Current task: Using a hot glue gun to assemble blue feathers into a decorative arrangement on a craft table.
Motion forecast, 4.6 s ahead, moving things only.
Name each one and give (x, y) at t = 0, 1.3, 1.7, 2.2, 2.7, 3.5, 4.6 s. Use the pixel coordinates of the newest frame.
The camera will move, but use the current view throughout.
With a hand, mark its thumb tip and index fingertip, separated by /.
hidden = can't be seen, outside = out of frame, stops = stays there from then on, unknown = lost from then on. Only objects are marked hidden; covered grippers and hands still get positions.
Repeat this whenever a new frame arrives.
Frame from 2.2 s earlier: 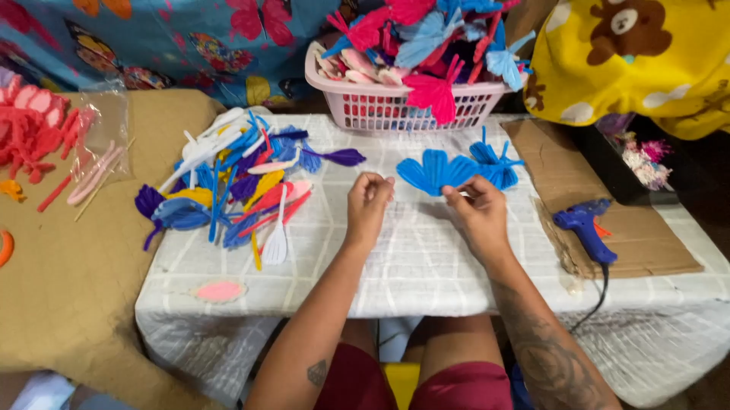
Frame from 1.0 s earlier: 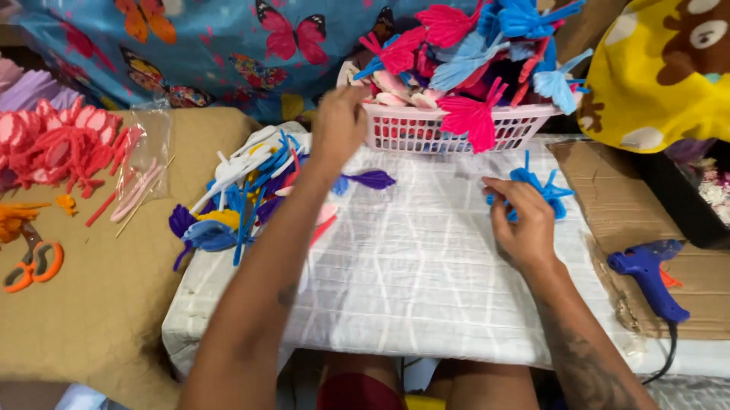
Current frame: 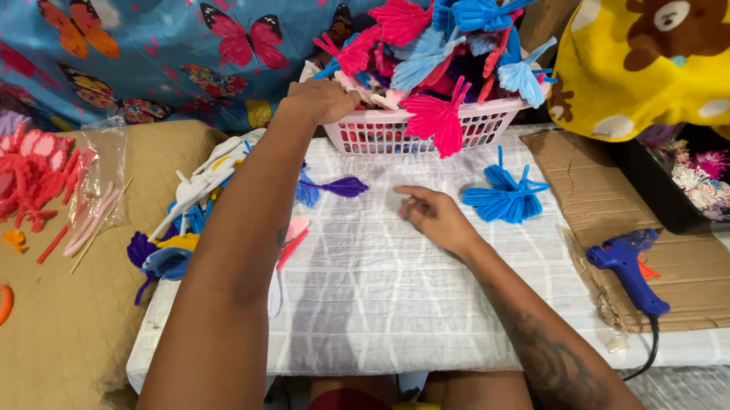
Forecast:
left hand: (361, 97)/(341, 105) (364, 103)/(349, 99) (363, 102)/(343, 99) (357, 102)/(334, 90) (381, 96)/(369, 116) (383, 116)/(367, 104) (355, 116)/(355, 110)
right hand: (409, 208)/(396, 191) (330, 168)/(361, 152) (337, 168)/(363, 153) (344, 177)/(362, 148) (331, 162)/(359, 156) (337, 169)/(365, 154) (337, 166)/(357, 149)

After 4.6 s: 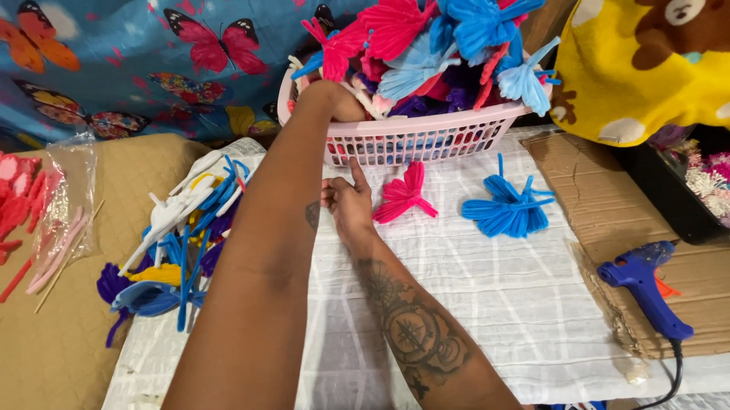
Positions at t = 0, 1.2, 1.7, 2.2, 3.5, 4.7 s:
pink pipe-cleaner butterfly: (405, 195) (405, 195) (414, 190) (337, 29) (352, 73) (352, 73)
translucent glue stick: hidden (361, 194) outside hidden hidden outside
blue hot glue gun: (639, 277) (639, 277) (639, 277) (639, 277) (576, 273) (620, 295)
left hand: (351, 128)/(350, 119) (295, 222)/(295, 213) (395, 206)/(402, 186) (320, 22)/(298, 14) (610, 342)/(600, 309) (623, 355)/(603, 320)
right hand: (332, 182)/(353, 161) (355, 179)/(347, 173) outside outside (593, 344)/(615, 333) outside

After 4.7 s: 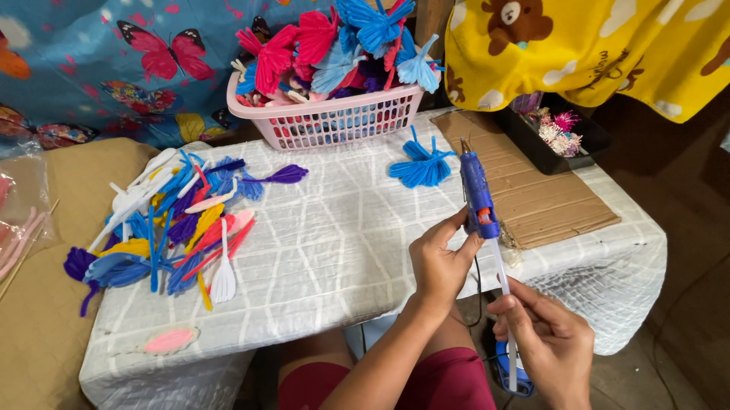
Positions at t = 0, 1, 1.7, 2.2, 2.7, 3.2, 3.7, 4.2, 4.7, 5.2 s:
translucent glue stick: (505, 298) (499, 324) (511, 329) (562, 267) (534, 254) (517, 257) (518, 259) (511, 258) (532, 208) (524, 203)
blue hot glue gun: (478, 196) (480, 206) (481, 218) (488, 229) (451, 221) (453, 226) (461, 228) (462, 225) (437, 202) (456, 194)
left hand: (480, 231)/(465, 210) (471, 233)/(466, 213) (476, 244)/(461, 230) (499, 261)/(455, 230) (457, 250)/(458, 266) (459, 258)/(458, 274) (466, 261)/(461, 278) (466, 255)/(460, 267) (447, 230)/(447, 244) (474, 226)/(462, 218)
right hand: (506, 299)/(504, 281) (492, 299)/(491, 288) (502, 290)/(500, 272) (511, 261)/(521, 242) (543, 270)/(543, 244) (524, 266)/(528, 256) (532, 259)/(517, 257) (520, 263)/(513, 257) (525, 209)/(529, 198) (488, 218)/(481, 203)

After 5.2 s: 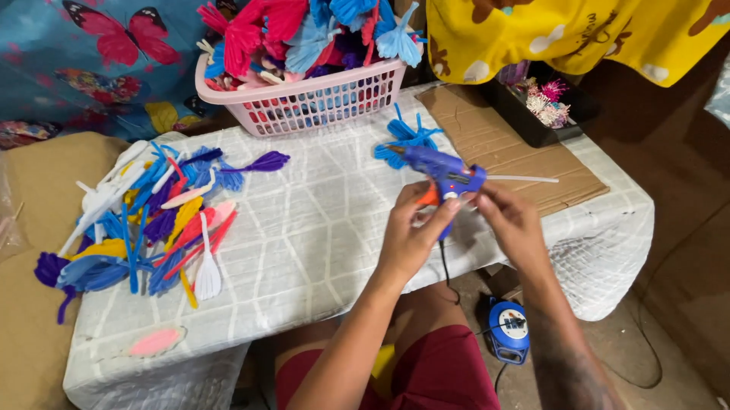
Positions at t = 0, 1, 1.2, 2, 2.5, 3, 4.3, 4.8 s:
blue hot glue gun: (444, 172) (482, 103) (454, 92) (375, 141) (388, 141) (370, 155) (366, 157) (363, 158)
blue pipe-cleaner feather: (388, 151) (391, 148) (369, 147) (346, 157) (305, 153) stops
left hand: (463, 204)/(451, 197) (380, 150)/(378, 145) (361, 146)/(360, 139) (337, 146)/(343, 160) (305, 156)/(304, 151) stops
right hand: (477, 195)/(470, 180) (470, 116)/(455, 117) (422, 113)/(431, 106) (354, 173)/(363, 155) (378, 147)/(371, 161) (370, 155)/(364, 175) (365, 156)/(366, 187) (365, 158)/(369, 189)

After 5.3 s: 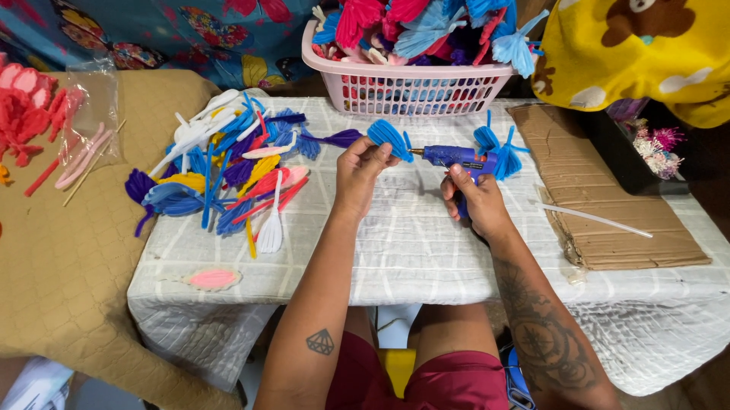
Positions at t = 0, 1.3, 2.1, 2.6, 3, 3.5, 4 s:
blue hot glue gun: (460, 162) (456, 164) (583, 201) stops
blue pipe-cleaner feather: (390, 139) (381, 136) (391, 142) (405, 151) (414, 152) (422, 159) (423, 161)
blue pipe-cleaner feather: hidden hidden (483, 166) (476, 162) (461, 150) (452, 162) (452, 162)
left hand: (391, 143)/(390, 140) (380, 139)/(379, 136) (390, 148)/(391, 144) (407, 155)/(407, 151) (417, 159)/(414, 153) (424, 165)/(422, 157) (426, 166)/(424, 158)
right hand: (454, 160)/(446, 194) (450, 163)/(446, 197) (566, 213)/(595, 200) (481, 172)/(474, 158) (469, 152)/(470, 143) (458, 164)/(459, 155) (457, 164)/(457, 155)

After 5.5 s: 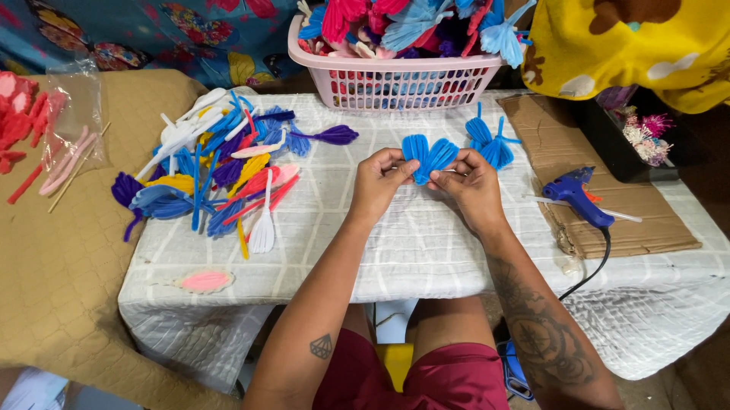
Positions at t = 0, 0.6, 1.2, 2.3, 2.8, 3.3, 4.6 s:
left hand: (419, 162)/(414, 156) (423, 168)/(419, 161) (422, 165)/(420, 164) stops
right hand: (434, 174)/(446, 162) (435, 168)/(438, 165) (436, 166)/(438, 169) (428, 170)/(432, 174) stops

